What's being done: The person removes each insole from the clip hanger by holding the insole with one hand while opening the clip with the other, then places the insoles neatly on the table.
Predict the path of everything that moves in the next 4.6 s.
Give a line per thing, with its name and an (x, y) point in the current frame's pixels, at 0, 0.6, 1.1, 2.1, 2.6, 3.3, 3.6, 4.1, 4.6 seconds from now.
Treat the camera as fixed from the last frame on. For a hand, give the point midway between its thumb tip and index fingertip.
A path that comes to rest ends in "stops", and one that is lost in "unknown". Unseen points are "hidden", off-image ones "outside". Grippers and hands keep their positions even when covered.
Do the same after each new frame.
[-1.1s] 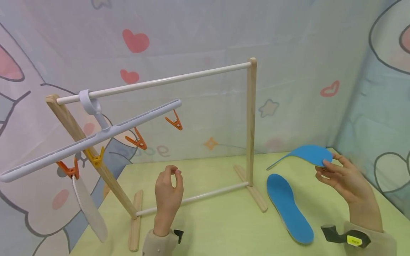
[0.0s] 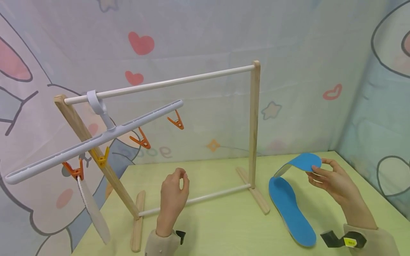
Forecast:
blue insole: (299, 163) (295, 164) (297, 169) (298, 179) (295, 184) (295, 192) (295, 197) (293, 201) (291, 205)
right hand: (308, 162) (304, 163) (308, 166) (308, 175) (305, 183) (309, 194) (308, 202) (303, 209) (300, 217)

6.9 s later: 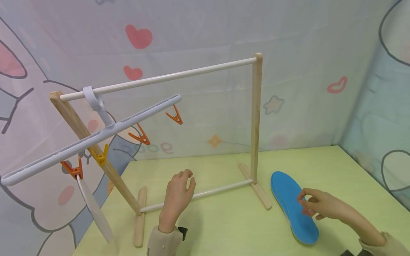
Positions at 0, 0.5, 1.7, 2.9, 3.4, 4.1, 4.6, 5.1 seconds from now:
left hand: (193, 174) (192, 175) (191, 175) (173, 171) (161, 172) (133, 170) (108, 172) (88, 177)
right hand: (291, 198) (276, 192) (251, 191) (239, 194) (233, 195) (220, 197) (210, 200) (209, 201)

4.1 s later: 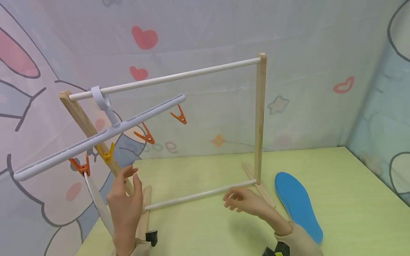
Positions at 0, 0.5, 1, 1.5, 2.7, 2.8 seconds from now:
left hand: (138, 169) (114, 170) (95, 174) (94, 171) (101, 166) (103, 165)
right hand: (223, 197) (213, 199) stops

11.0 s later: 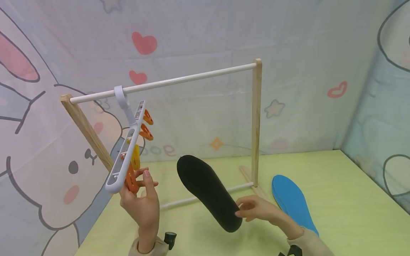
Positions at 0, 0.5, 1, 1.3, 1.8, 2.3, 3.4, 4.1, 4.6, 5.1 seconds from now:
black insole with white underside: (209, 192) (212, 188) (215, 184) (219, 180) (233, 171) (244, 168) (269, 160) (281, 159) (283, 161) (285, 166)
left hand: (140, 165) (140, 167) (148, 166) (157, 169) (165, 168) (168, 169) stops
right hand: (232, 207) (234, 205) (236, 202) (238, 199) (243, 194) (249, 191) (263, 185) (274, 183) (280, 184) (287, 187)

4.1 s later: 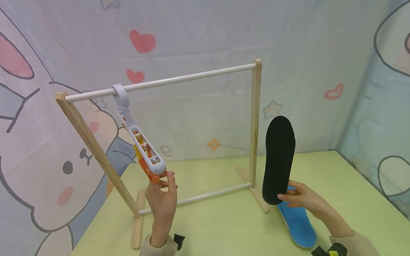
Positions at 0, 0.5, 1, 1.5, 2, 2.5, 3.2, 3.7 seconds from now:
black insole with white underside: (279, 160) (281, 162) (283, 167) (285, 172) (287, 181) (290, 188) (293, 195) (293, 199)
right hand: (272, 183) (278, 184) (285, 187) (289, 191) (294, 198) (301, 202) (305, 210) (308, 210)

